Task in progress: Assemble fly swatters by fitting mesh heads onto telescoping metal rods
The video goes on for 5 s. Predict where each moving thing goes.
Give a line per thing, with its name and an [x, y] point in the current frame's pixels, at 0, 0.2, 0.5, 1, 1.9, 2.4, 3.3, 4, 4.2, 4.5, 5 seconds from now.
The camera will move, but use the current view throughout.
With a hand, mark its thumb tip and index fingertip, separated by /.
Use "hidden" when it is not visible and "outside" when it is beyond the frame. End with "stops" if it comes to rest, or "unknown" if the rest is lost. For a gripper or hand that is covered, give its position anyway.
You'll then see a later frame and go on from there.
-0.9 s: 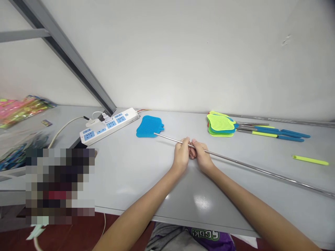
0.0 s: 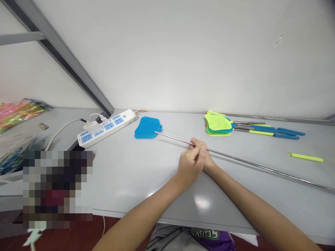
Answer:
telescoping metal rod: [238, 159] [239, 159] [238, 159] [240, 152] [240, 151] [241, 151] [243, 148] stops
left hand: [204, 150]/[201, 163] [206, 152]/[209, 154] [197, 143]/[196, 141] [195, 141]/[192, 144] [200, 144]/[192, 152] [202, 145]/[192, 154] [203, 149]/[196, 157] stops
right hand: [192, 139]/[196, 151] [193, 141]/[196, 151] [193, 140]/[192, 149] [199, 135]/[194, 145] [203, 136]/[200, 149] [207, 136]/[204, 149] [208, 137]/[203, 148] [205, 136]/[201, 147] stops

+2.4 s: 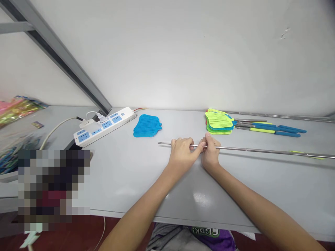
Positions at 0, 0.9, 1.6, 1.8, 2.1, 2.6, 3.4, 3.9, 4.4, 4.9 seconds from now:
telescoping metal rod: [243, 149] [245, 146] [245, 145] [244, 145] [244, 144] [245, 144] [245, 143] stops

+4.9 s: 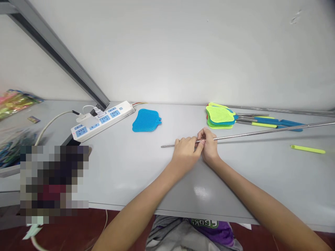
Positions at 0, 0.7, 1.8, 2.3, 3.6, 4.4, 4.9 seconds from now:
telescoping metal rod: [246, 135] [246, 134] [245, 136] [244, 136] [242, 138] stops

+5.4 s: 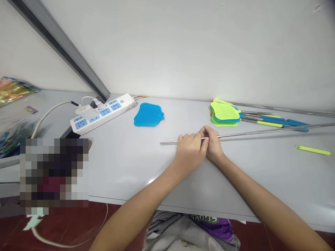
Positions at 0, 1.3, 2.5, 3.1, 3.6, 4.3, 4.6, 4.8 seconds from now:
telescoping metal rod: [246, 133] [245, 133] [243, 133] [240, 132] [240, 133] [265, 139] [265, 142] [262, 146]
left hand: [206, 140]/[201, 144] [206, 142]/[201, 143] [206, 142]/[201, 143] [207, 144]/[202, 143] [204, 141]/[202, 143] [200, 132]/[190, 143] [197, 136]/[191, 145] [198, 136]/[192, 146]
right hand: [206, 127]/[205, 138] [206, 126]/[204, 137] [206, 126]/[205, 138] [206, 126]/[205, 138] [205, 129]/[195, 121] [208, 125]/[200, 130] [204, 136]/[203, 134] [203, 137]/[202, 138]

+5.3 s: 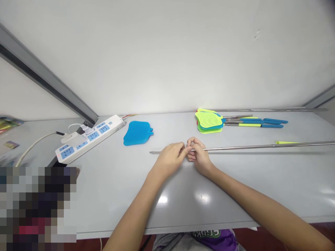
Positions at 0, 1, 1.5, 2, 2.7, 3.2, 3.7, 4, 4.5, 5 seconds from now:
telescoping metal rod: [241, 147] [242, 152] [247, 148] [243, 147] [246, 149] [248, 144] [251, 152] [254, 151] [224, 145] [212, 149]
left hand: [189, 147]/[183, 157] [185, 148]/[180, 160] [180, 152]/[179, 161] [176, 150]/[174, 160] [182, 152]/[179, 160] [184, 148]/[177, 159] [186, 149]/[181, 160] [185, 148]/[180, 159] [168, 146]/[167, 155] [160, 155]/[161, 162]
right hand: [189, 148]/[190, 147] [190, 150]/[191, 152] [195, 150]/[197, 152] [195, 149]/[196, 150] [196, 150]/[198, 151] [200, 146]/[203, 149] [198, 148]/[200, 151] [197, 148]/[199, 151] [201, 138]/[198, 139] [208, 141]/[206, 151]

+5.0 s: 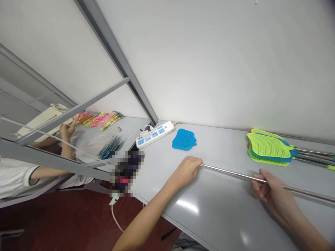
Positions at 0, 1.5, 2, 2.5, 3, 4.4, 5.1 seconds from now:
telescoping metal rod: [264, 181] [286, 185] [281, 185] [274, 180] [272, 177] [279, 169] [291, 174]
left hand: [202, 164]/[201, 170] [208, 165]/[201, 172] [207, 166]/[199, 173] [205, 165]/[197, 172] [203, 164]/[196, 171] [199, 147]/[201, 151] [205, 157]/[197, 161]
right hand: [260, 169]/[256, 180] [266, 169]/[261, 179] [257, 168]/[252, 178] [248, 164]/[243, 174] [242, 161]/[236, 171] [247, 150]/[240, 159] [272, 158]/[260, 171]

